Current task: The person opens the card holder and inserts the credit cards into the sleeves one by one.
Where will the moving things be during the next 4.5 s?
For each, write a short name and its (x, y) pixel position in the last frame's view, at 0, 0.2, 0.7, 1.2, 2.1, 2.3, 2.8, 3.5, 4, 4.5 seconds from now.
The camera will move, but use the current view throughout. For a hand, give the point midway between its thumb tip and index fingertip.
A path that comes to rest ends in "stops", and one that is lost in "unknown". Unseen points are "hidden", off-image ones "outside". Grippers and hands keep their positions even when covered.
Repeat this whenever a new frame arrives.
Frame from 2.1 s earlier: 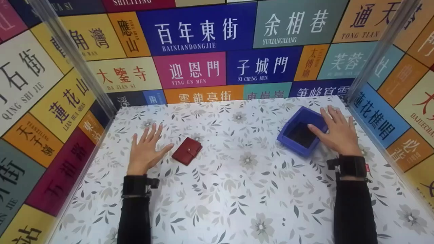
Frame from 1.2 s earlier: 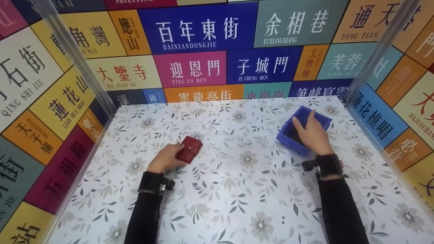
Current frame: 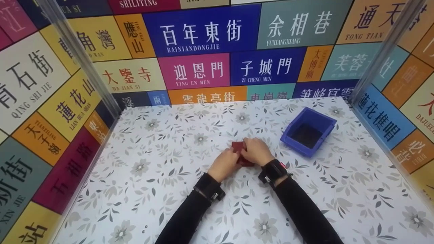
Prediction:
left hand: (244, 157) (244, 157) (245, 157) (245, 157) (246, 155) (247, 150) (233, 152) (224, 160) stops
right hand: (249, 147) (249, 148) (259, 147) (274, 150) (276, 152) (276, 151) (275, 152) (277, 149) (275, 143) (309, 114)

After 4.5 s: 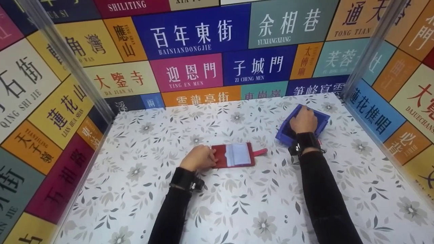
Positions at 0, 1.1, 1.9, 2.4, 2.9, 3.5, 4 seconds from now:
black credit card: hidden hidden (297, 116) (290, 122) (245, 132) (224, 139) (222, 145)
left hand: (220, 160) (220, 160) (220, 160) (221, 157) (230, 135) (225, 138) (222, 144)
right hand: (302, 111) (308, 115) (303, 108) (298, 113) (252, 124) (236, 140) (247, 150)

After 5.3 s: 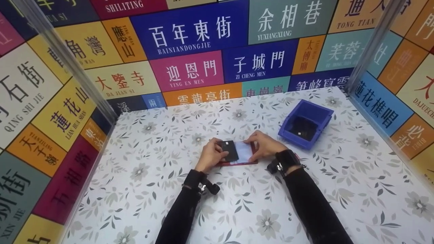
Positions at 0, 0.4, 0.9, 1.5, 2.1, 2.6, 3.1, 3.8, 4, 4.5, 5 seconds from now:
black credit card: (229, 150) (232, 152) (238, 152) (243, 151) (242, 152) (242, 152) (240, 149) (242, 149) (234, 148) (225, 153) (226, 153)
left hand: (230, 144) (233, 146) (238, 146) (245, 148) (229, 151) stops
right hand: (250, 149) (250, 149) (251, 149) (251, 149) (250, 148) (253, 149) (249, 144) (249, 144) (239, 143) (232, 153) (279, 109)

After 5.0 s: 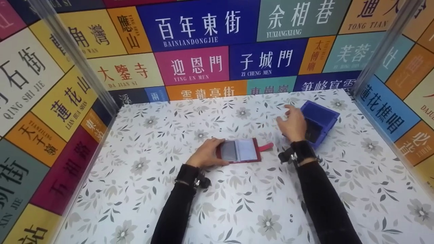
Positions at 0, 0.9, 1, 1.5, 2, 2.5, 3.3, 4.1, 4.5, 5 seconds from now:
right hand: (285, 109) (307, 122) (308, 121) (307, 123) (310, 119) (308, 121) (309, 121) (334, 105) (336, 108) (329, 107)

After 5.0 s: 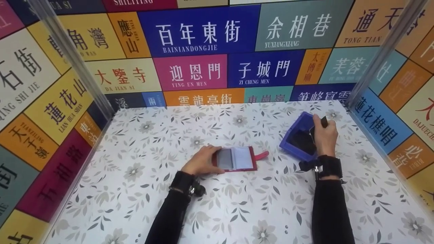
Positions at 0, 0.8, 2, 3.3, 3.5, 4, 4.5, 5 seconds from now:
black credit card: (319, 127) (308, 127) (274, 123) (237, 156) (236, 157) (230, 158) (224, 158) (222, 159)
right hand: (325, 118) (313, 113) (279, 117) (241, 150) (240, 150) (238, 150) (234, 151) (234, 152)

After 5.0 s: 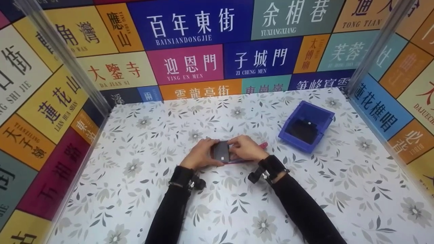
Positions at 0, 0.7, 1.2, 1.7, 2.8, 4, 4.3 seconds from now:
black credit card: hidden hidden hidden hidden (297, 127) (293, 118) (254, 127)
left hand: (226, 150) (226, 150) (226, 149) (226, 150) (226, 150) (226, 148) (234, 135)
right hand: (233, 144) (252, 115) (303, 95) (303, 121) (304, 118) (303, 102) (262, 111)

